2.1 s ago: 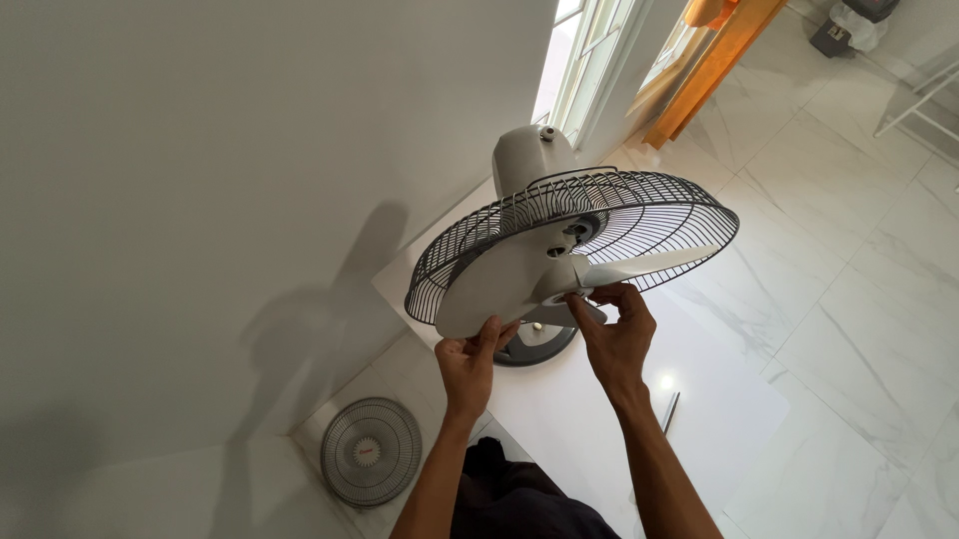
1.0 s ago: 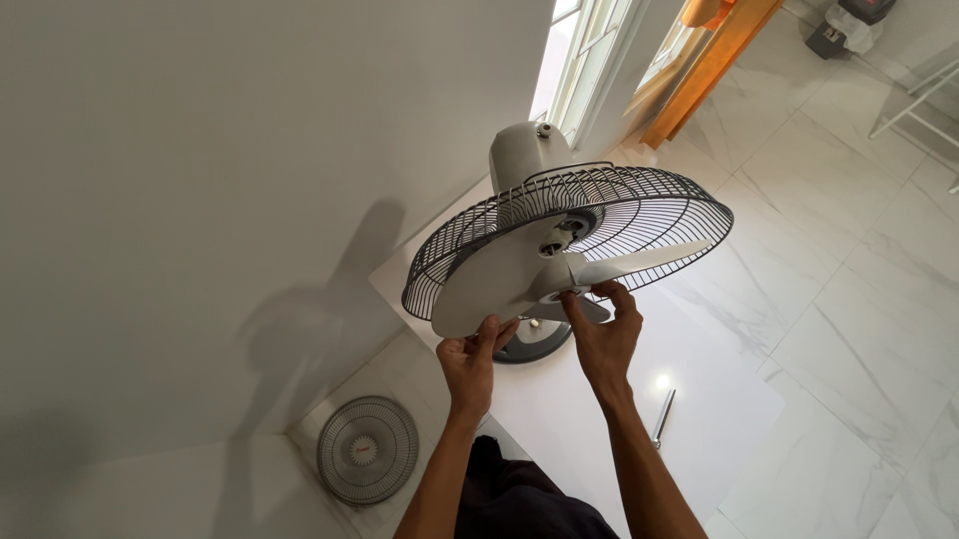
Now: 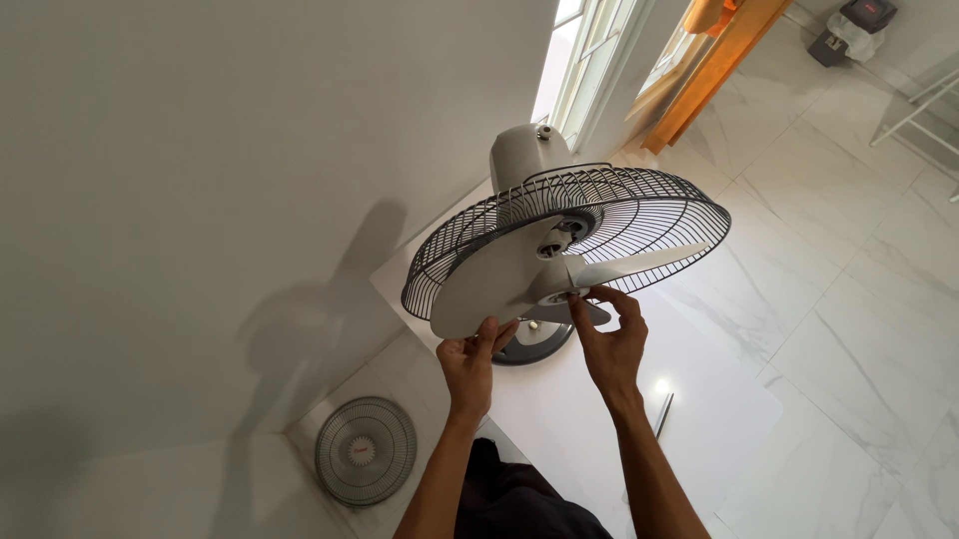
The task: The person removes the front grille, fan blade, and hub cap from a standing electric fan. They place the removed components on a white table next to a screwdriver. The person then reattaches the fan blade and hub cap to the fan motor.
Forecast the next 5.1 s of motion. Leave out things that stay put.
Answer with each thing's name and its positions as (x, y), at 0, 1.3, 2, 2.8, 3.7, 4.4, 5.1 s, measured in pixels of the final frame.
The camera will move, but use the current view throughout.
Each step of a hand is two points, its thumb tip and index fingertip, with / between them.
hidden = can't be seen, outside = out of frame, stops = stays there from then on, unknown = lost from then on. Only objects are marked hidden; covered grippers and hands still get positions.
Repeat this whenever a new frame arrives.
grey three-blade fan propeller: (557, 279) (566, 364) (537, 450) (595, 467) (612, 495) (543, 476) (534, 446)
left hand: (492, 320)/(500, 317) (499, 409)/(506, 400) (484, 511)/(492, 496) outside/(520, 526) outside outside/(469, 537) outside
right hand: (572, 301)/(590, 291) (582, 385)/(597, 374) (585, 474)/(588, 449) (706, 489)/(699, 493) (703, 484)/(680, 466) (670, 441)/(628, 428) (636, 451)/(627, 425)

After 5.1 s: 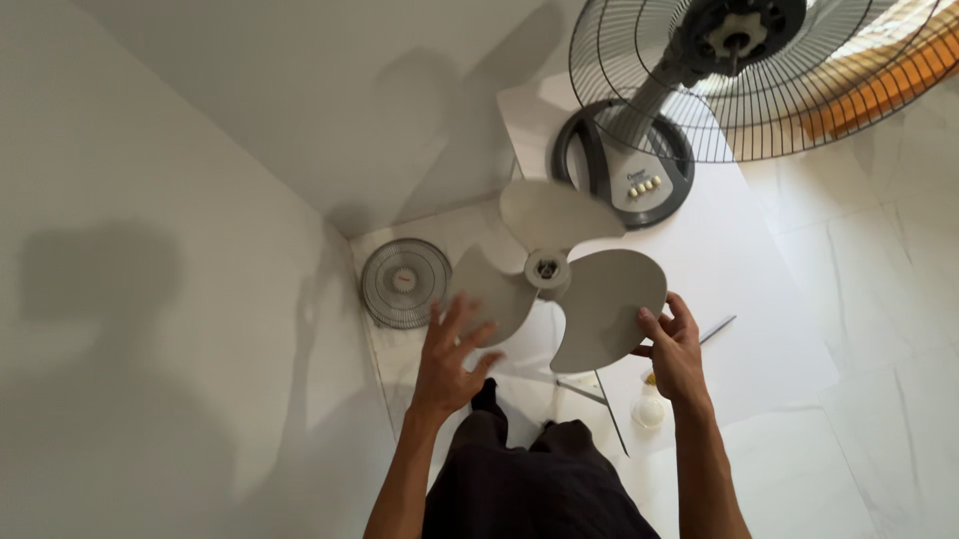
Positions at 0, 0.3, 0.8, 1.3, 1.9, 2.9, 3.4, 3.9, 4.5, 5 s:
grey three-blade fan propeller: (547, 269) (573, 289) (658, 347) (681, 357) (686, 360) (692, 358) (704, 353) (702, 378) (707, 394) (761, 363)
left hand: (500, 355)/(492, 328) (477, 341)/(463, 313) (572, 432)/(552, 389) (595, 438)/(572, 400) (589, 418)/(576, 381) (625, 443)/(663, 434) (628, 444)/(663, 432) (619, 467)/(648, 452) (618, 445)/(612, 425) (663, 400)/(662, 389)
right hand: (642, 308)/(643, 291) (669, 331)/(670, 312) (731, 358)/(730, 336) (763, 361)/(753, 339) (793, 376)/(782, 356) (786, 352)/(762, 332) (771, 366)/(770, 345) (770, 392)/(771, 371) (757, 431)/(775, 390) (725, 387)/(757, 338)

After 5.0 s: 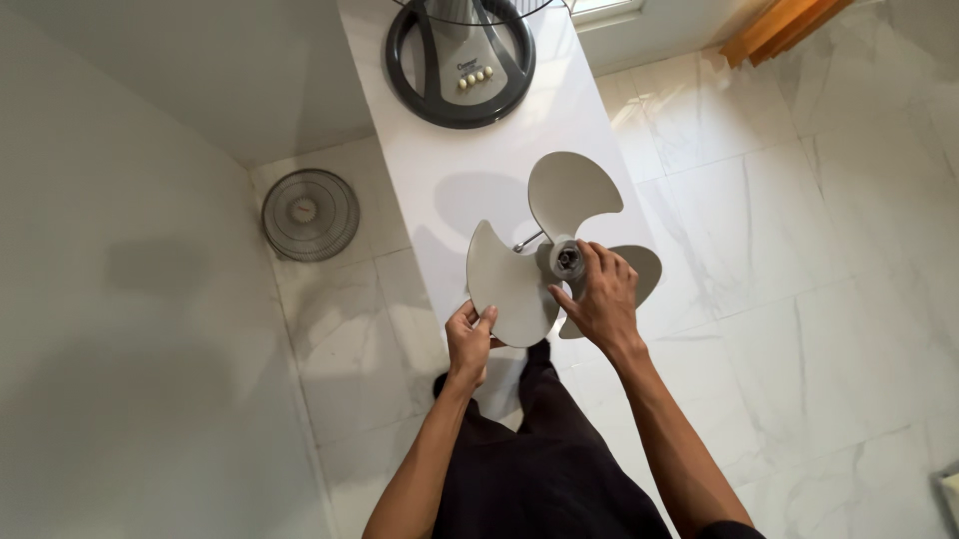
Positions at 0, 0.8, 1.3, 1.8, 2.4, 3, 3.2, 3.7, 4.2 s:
grey three-blade fan propeller: (566, 260) (620, 214) (609, 217) (583, 204) (578, 205) (557, 232) stops
yellow-handled screwdriver: (518, 249) (518, 249) (506, 226) (489, 191) (488, 184) (463, 211) stops
left hand: (493, 306)/(498, 298) (515, 270)/(503, 250) (498, 252)/(491, 245) (489, 224)/(477, 213) (489, 231)/(463, 214) (479, 325)/(449, 302) (483, 327)/(454, 301) (489, 314)/(471, 290) (488, 317)/(464, 285)
right hand: (552, 293)/(581, 242) (605, 242)/(620, 202) (597, 245)/(614, 207) (569, 236)/(586, 198) (568, 238)/(589, 194) (496, 314)/(496, 274) (491, 323)/(489, 291) (490, 307)/(494, 286) (493, 310)/(499, 283)

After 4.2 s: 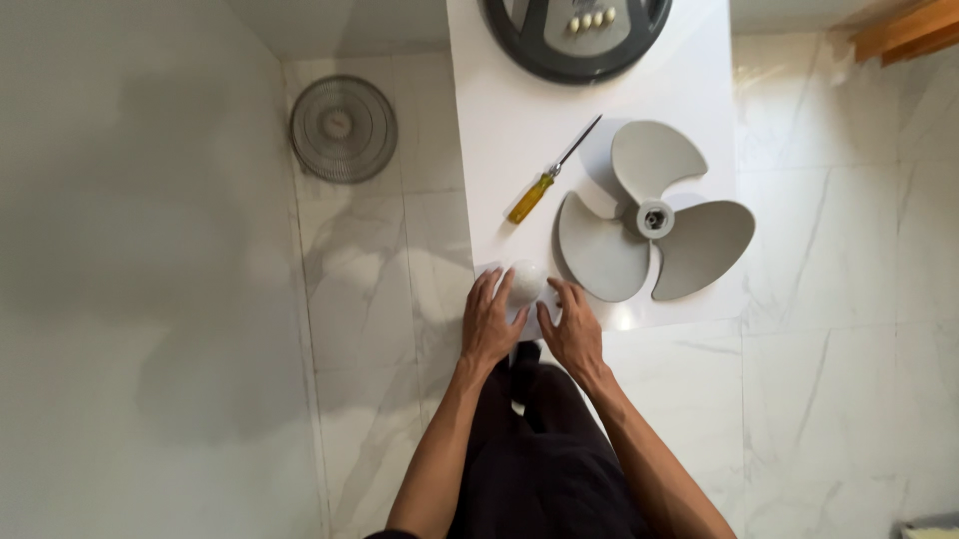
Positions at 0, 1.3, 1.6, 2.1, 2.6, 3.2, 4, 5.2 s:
white round hub cap: (523, 283) hidden (508, 322) (508, 322) (508, 322) (508, 322) hidden hidden
left hand: (527, 309)/(510, 269) (537, 367)/(508, 298) (484, 287)/(460, 215) (432, 191)/(419, 113) (466, 140)/(461, 57) (504, 65)/outside outside outside
right hand: (537, 306)/(550, 279) (583, 385)/(651, 329) (521, 305)/(586, 251) (468, 210)/(542, 166) (507, 157)/(588, 113) (567, 65)/(630, 46) outside outside

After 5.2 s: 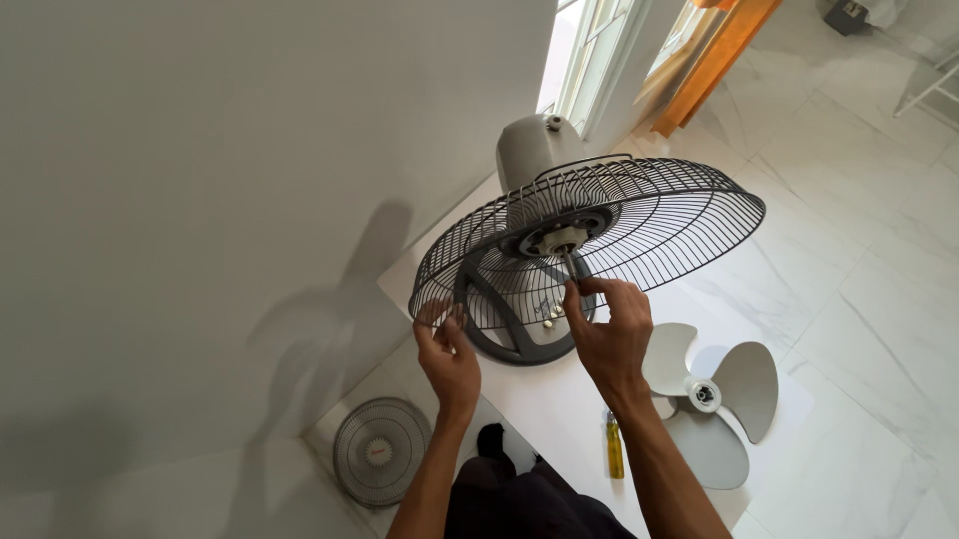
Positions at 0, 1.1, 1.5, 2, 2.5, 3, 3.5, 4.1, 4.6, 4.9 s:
right hand: (567, 286)/(581, 287) (562, 295)/(593, 277) (566, 289)/(577, 283) (576, 284)/(578, 284) (579, 286)/(580, 287) (564, 294)/(577, 286) (564, 293)/(574, 288) (562, 293)/(572, 288) (559, 289)/(601, 259) (544, 268)/(584, 234)

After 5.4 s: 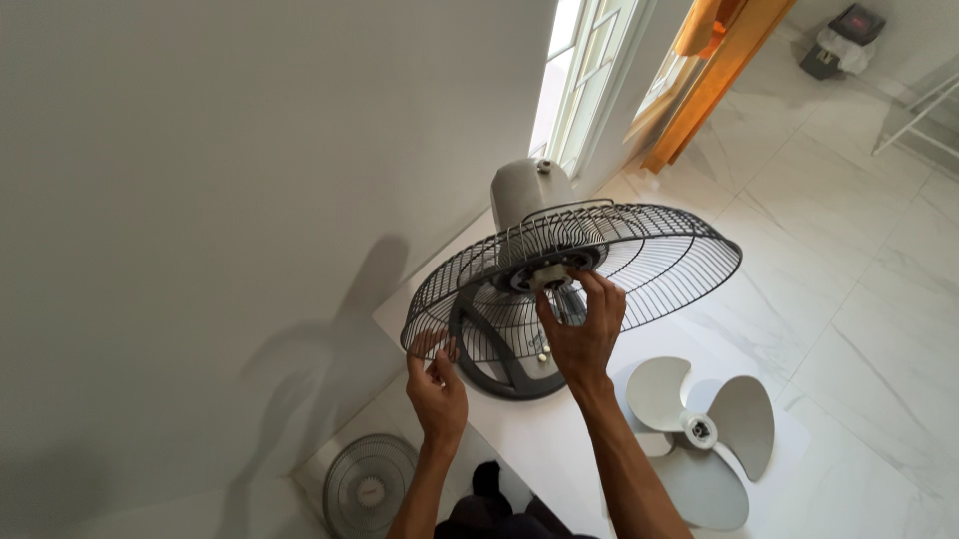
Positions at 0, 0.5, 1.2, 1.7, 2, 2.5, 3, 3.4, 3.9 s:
left hand: (442, 351)/(436, 332) (442, 350)/(437, 332) (445, 353)/(440, 335) (445, 355)/(441, 336) (445, 354)/(441, 335) (445, 358)/(439, 336) (444, 357)/(439, 337) (451, 358)/(436, 339) (488, 398)/(446, 372)
right hand: (541, 294)/(571, 270) (540, 295)/(571, 270) (549, 325)/(575, 318) (556, 321)/(566, 320) (558, 321)/(567, 320) (558, 325)/(566, 323) (556, 324)/(566, 320) (555, 329)/(580, 321) (558, 383)/(593, 352)

